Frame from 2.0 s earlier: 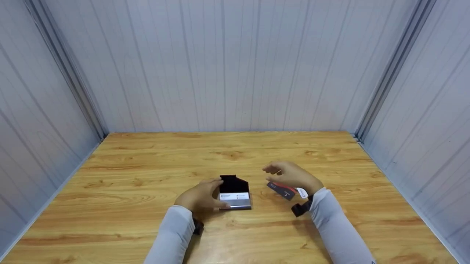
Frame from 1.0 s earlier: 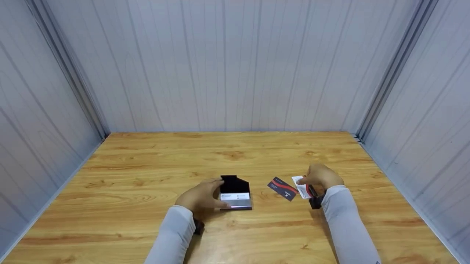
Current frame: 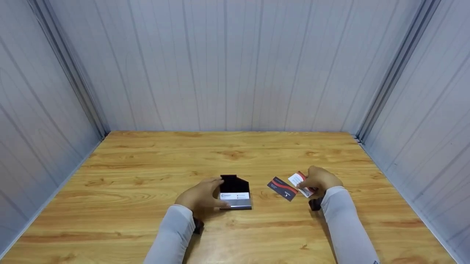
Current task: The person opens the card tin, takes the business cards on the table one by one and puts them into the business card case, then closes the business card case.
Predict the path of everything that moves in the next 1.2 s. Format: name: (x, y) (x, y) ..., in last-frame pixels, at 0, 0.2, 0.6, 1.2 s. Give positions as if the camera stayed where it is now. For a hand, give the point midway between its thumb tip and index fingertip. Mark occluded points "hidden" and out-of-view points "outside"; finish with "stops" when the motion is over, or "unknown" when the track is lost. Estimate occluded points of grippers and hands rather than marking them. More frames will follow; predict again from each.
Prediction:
white business card with red stripe: (301, 184) (302, 184) (300, 180) (293, 173)
right hand: (298, 184) (298, 183) (300, 175) (290, 166)

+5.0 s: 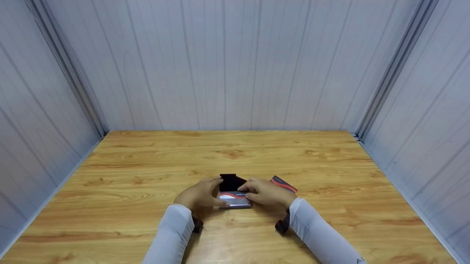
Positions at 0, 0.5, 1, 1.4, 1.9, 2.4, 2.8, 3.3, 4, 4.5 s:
dark gray business card with red stripe: (284, 185) (284, 185) (284, 185) (284, 185) (282, 186) (281, 185) (280, 184) (280, 182) (269, 175) (251, 173)
right hand: (239, 192) (245, 186) (275, 176) (283, 181) (281, 191) (282, 188) (280, 182) (280, 177) (271, 168) (256, 166)

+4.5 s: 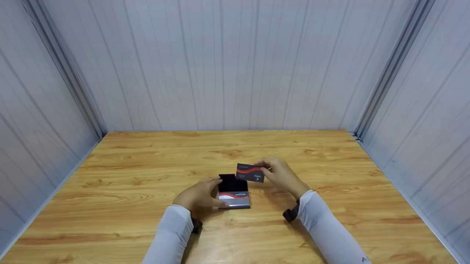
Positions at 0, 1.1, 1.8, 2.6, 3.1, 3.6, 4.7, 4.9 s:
dark gray business card with red stripe: (250, 173) (234, 191) (234, 195) stops
right hand: (255, 166) (239, 182) (238, 190) (239, 194) (248, 197) stops

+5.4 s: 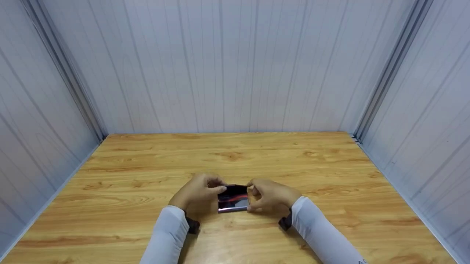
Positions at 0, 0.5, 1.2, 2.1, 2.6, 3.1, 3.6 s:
black and silver business card case: (233, 199) (234, 201) (235, 201) (234, 201) (238, 202) (247, 201) (248, 202)
left hand: (224, 187) (225, 201) (226, 206) (220, 200) (224, 201) (233, 200) (234, 200)
right hand: (244, 196) (242, 192) (243, 194) (240, 200) (246, 201) (255, 201) (257, 202)

